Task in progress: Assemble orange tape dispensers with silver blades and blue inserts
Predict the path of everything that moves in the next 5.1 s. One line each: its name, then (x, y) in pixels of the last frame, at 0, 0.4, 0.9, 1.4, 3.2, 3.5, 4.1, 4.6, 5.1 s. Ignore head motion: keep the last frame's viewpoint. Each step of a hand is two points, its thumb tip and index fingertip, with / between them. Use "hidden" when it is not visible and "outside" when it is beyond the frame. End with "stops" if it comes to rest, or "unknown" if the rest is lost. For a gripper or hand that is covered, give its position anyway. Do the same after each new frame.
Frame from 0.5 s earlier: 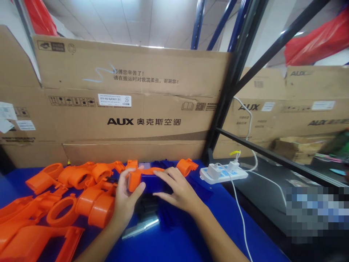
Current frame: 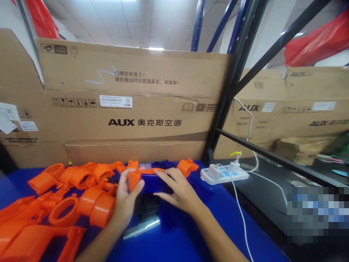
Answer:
orange tape dispenser: (141, 176) (154, 188) (156, 182) (158, 176) (104, 162) (103, 169) (104, 170) stops
orange tape dispenser: (105, 172) (105, 172) (105, 172) (105, 172) hidden (83, 157) (99, 159) (136, 159) (149, 187)
translucent blue plate: (154, 184) (157, 166) (157, 162) (156, 158) hidden hidden hidden hidden hidden
left hand: (141, 180)/(135, 167) (155, 196)/(146, 169) unknown
right hand: (157, 192)/(156, 170) (164, 174)/(163, 187) (153, 208)/(150, 171) (167, 187)/(160, 166) (98, 162)/(114, 166) (97, 167)/(113, 166) (118, 160)/(117, 165) (160, 146)/(152, 152) (156, 155)/(155, 170)

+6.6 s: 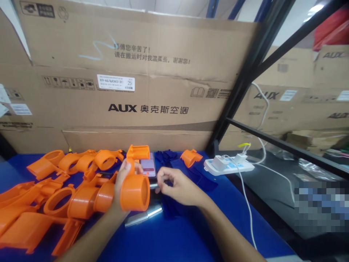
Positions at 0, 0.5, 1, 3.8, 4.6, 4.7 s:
orange tape dispenser: (135, 185) (139, 189) (143, 193) (147, 193) (141, 192) (140, 191)
silver blade: (154, 186) (163, 161) (163, 161) hidden hidden hidden
black plastic clip: hidden hidden hidden (164, 160) (147, 160) (144, 160)
right hand: (160, 186)/(160, 186) (166, 160)/(165, 157) (165, 161)/(164, 158) (165, 165)/(164, 159) (168, 164)/(165, 160) (166, 170)/(165, 164)

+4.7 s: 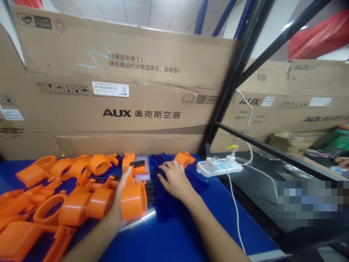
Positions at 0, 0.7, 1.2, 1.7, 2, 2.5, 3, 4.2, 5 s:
orange tape dispenser: (134, 194) (135, 196) (138, 196) (145, 205) (144, 204) (144, 204) (144, 206) (148, 218) (146, 210)
black plastic clip: (138, 163) (139, 164) (140, 164) (141, 173) (140, 172) (140, 171) (141, 172) hidden hidden
small blue insert: hidden hidden (167, 163) (154, 173) (153, 173) (149, 175) (149, 176) (147, 178) (148, 176)
left hand: (133, 167)/(134, 180) (134, 167)/(134, 183) (136, 168)/(138, 183) (146, 174)/(143, 179) (145, 174)/(143, 174) (145, 174)/(142, 176) (146, 175)/(144, 177) (153, 182)/(144, 165) (150, 176)/(149, 171)
right hand: (160, 173)/(159, 167) (149, 176)/(154, 176) (162, 163)/(161, 158) (158, 170)/(152, 171) (156, 170)/(154, 170) (152, 174)/(154, 174) (152, 177)/(155, 181) (151, 172)/(146, 167) (152, 168)/(153, 164)

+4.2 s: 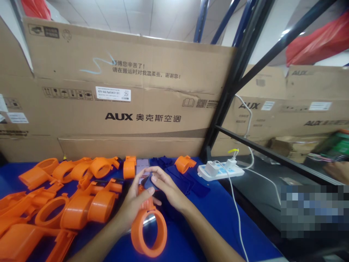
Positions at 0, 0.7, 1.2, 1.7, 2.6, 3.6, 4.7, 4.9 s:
orange tape dispenser: (148, 222) (147, 214) (145, 209) (146, 209) (157, 201) (155, 186) (159, 184) (160, 185)
small blue insert: (148, 182) (149, 179) (142, 174) (141, 173) (142, 175) hidden hidden hidden
translucent blue plate: hidden hidden hidden hidden (161, 172) (162, 178) (162, 163) (159, 168)
left hand: (154, 186)/(144, 168) (150, 180)/(150, 175) (143, 174)/(146, 175) (142, 173)/(144, 177) (143, 177)/(142, 173) (145, 185)/(137, 165) (149, 188)/(146, 167) (154, 194)/(148, 168)
right hand: (152, 175)/(147, 170) (153, 172)/(153, 167) (160, 170)/(159, 172) (168, 179)/(168, 181) (157, 173)/(156, 164) (153, 190)/(153, 165) (164, 170)/(158, 170) (167, 163)/(159, 172)

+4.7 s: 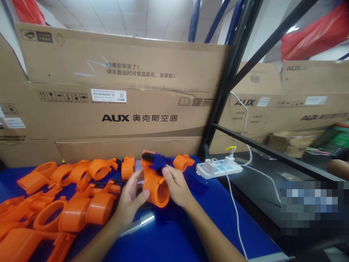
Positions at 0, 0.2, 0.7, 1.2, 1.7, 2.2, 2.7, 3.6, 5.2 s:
orange tape dispenser: (155, 183) (156, 185) (143, 180) (155, 166) (155, 165) (155, 162) (126, 165) (117, 171) (117, 171)
orange tape dispenser: (128, 168) (128, 168) (128, 168) (128, 168) (126, 170) (124, 160) (137, 189) (120, 174) (126, 185)
silver blade: hidden (150, 151) (139, 152) hidden hidden hidden hidden hidden hidden
black plastic clip: (148, 156) (150, 155) (140, 154) (155, 145) (155, 145) (157, 144) hidden hidden hidden
translucent blue plate: (159, 163) (156, 168) (156, 161) (156, 154) (156, 154) (159, 147) hidden hidden hidden
left hand: (146, 188)/(143, 168) (151, 194)/(146, 168) (137, 178)/(136, 166) (145, 179)/(138, 166) (136, 180)/(134, 169) (134, 176)/(134, 169) (163, 221)/(158, 227) (142, 200)/(149, 199) (120, 170)/(129, 174)
right hand: (161, 169)/(155, 170) (163, 163)/(156, 172) (149, 193)/(147, 166) (156, 173)/(158, 155) (156, 173)/(158, 155) (158, 168)/(159, 152) (132, 162)/(131, 159) unknown

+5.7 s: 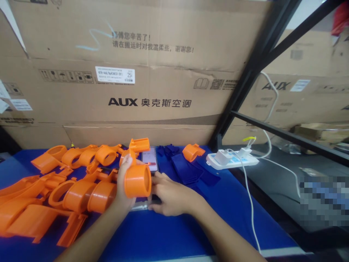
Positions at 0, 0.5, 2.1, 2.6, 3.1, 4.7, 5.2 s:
orange tape dispenser: (137, 175) (137, 175) hidden hidden (148, 188) hidden hidden

